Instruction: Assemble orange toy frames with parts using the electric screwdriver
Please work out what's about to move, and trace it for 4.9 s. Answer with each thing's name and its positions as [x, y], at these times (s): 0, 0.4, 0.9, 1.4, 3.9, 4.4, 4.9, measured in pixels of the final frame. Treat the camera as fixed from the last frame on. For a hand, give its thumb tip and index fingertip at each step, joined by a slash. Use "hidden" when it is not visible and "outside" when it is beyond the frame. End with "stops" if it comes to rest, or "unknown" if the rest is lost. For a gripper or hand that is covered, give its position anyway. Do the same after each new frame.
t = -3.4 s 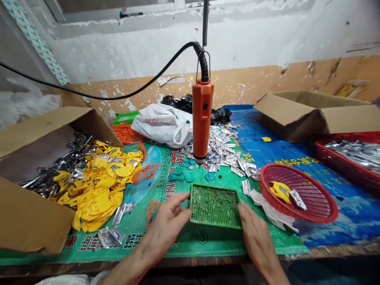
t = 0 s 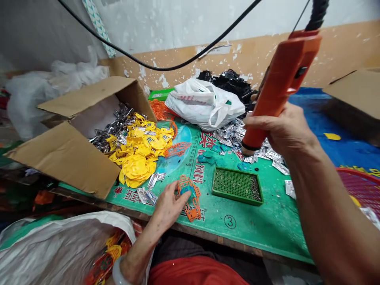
orange electric screwdriver: [278, 93] [344, 134] [338, 159] [328, 164] [304, 194] [295, 185] [301, 178]
orange toy frame with teal piece: hidden [191, 194] [196, 196] [202, 198] [199, 199] [200, 200] [205, 203]
right hand: [247, 119]/[251, 108] [286, 152]/[291, 144] [286, 168]/[296, 171] [282, 173]/[290, 174] [265, 182]/[289, 149] [271, 186]/[293, 156] [259, 191]/[277, 159]

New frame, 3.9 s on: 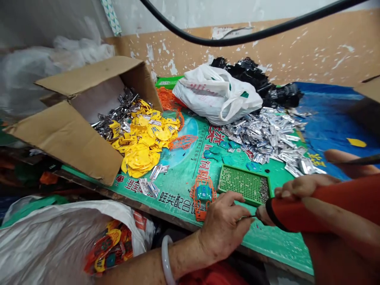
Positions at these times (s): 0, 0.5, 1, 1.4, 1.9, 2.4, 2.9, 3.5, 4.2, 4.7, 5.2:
orange electric screwdriver: [332, 206] [315, 192] [328, 182] [355, 179] [355, 185] [347, 181] [330, 176] [318, 177] [318, 174] [320, 172] [332, 175]
orange toy frame with teal piece: [204, 196] [204, 197] [209, 201] [209, 201] [211, 202] stops
left hand: [253, 219]/[254, 216] [195, 189]/[195, 187] [209, 196]/[205, 187] [213, 199]/[207, 192] [215, 194]/[215, 186] stops
right hand: [298, 191]/[331, 153] [300, 195]/[334, 162] [283, 199]/[305, 163] [306, 180]/[319, 141] [320, 190]/[341, 141] [305, 185]/[322, 139] [277, 183]/[296, 141] [266, 185]/[284, 144] [266, 184]/[285, 145] [257, 184]/[276, 148] [255, 186]/[272, 155]

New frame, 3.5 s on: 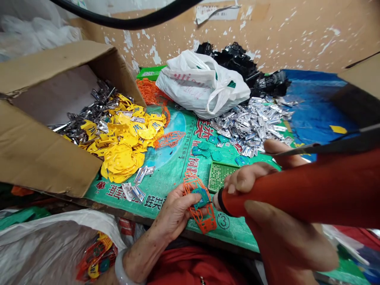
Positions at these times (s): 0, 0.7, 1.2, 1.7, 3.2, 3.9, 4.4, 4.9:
orange electric screwdriver: [309, 188] [309, 185] [312, 180] [328, 183] [305, 139] [297, 144] [315, 140] [283, 183]
right hand: [249, 198]/[270, 144] [249, 197]/[271, 145] [240, 194]/[261, 149] [239, 195]/[257, 156] [236, 162]/[244, 160] [230, 162]/[238, 162] [237, 160]/[247, 161] [240, 195]/[260, 136]

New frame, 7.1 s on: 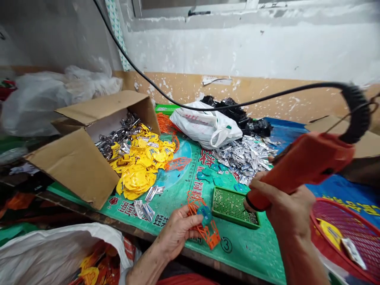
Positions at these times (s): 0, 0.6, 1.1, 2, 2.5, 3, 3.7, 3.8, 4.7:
orange electric screwdriver: [297, 169] [313, 153] [270, 133] stops
orange toy frame with teal piece: [204, 219] [208, 237] [197, 239] [183, 239] [182, 218] [183, 208] [184, 207] [184, 207] [207, 210]
small silver toy part: [151, 194] [151, 194] [151, 194] [157, 194] [193, 190] [199, 206] [193, 207] [194, 207] [201, 216]
left hand: [205, 217]/[207, 210] [208, 223]/[208, 219] [199, 229]/[200, 220] [180, 228]/[184, 222] [181, 204]/[181, 201] [175, 194]/[179, 193] unknown
right hand: [252, 181]/[257, 179] [274, 161]/[286, 151] [203, 188]/[201, 184] [155, 196]/[155, 189] [192, 194]/[193, 191] [199, 210]/[201, 209] [194, 213]/[193, 205] [195, 214]/[195, 205] [214, 223]/[208, 218]

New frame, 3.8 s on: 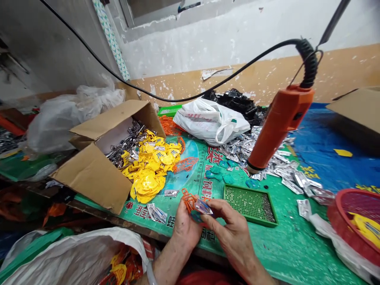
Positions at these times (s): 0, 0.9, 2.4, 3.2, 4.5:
orange toy frame with teal piece: [194, 207] [216, 211] [225, 215] [228, 213] [221, 243]
small silver toy part: [203, 207] [211, 217] [226, 239] [227, 233] [223, 260]
left hand: [191, 193]/[195, 199] [218, 220]/[224, 217] [217, 239]/[229, 236] [216, 231]/[223, 234] [219, 261]/[221, 280]
right hand: [204, 215]/[203, 206] [225, 224]/[217, 219] [241, 240]/[237, 237] [242, 236]/[234, 230] [227, 259]/[233, 266]

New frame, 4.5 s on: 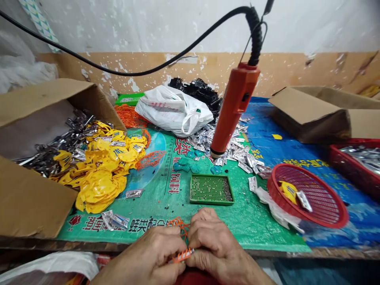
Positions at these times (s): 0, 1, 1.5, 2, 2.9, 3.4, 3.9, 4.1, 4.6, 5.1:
orange electric screwdriver: [234, 109] [231, 113] [253, 147] [248, 150] [258, 144] [234, 173] [230, 169] [232, 169] [240, 174] [269, 162]
orange toy frame with teal piece: [183, 237] [182, 226] [190, 228] [191, 227] [191, 226] [190, 228] [188, 231] [189, 230] [190, 232] [192, 226]
small silver toy part: [184, 255] [184, 219] [191, 223] [192, 221] stops
left hand: [181, 256]/[183, 275] [184, 227]/[188, 236] [192, 231]/[193, 242] [194, 228]/[195, 241] [197, 225]/[202, 227] [196, 228]/[200, 230] [197, 226]/[193, 232] [197, 227]/[195, 233] [198, 231]/[199, 231] [196, 230]/[197, 228]
right hand: [186, 256]/[193, 258] [204, 139]/[211, 130] [220, 165]/[225, 164] [218, 167]/[222, 167] [221, 165]/[227, 163] [211, 195]/[219, 168] [199, 198]/[207, 189] [198, 199]/[206, 193] [194, 207]/[205, 205] [227, 179]/[238, 158]

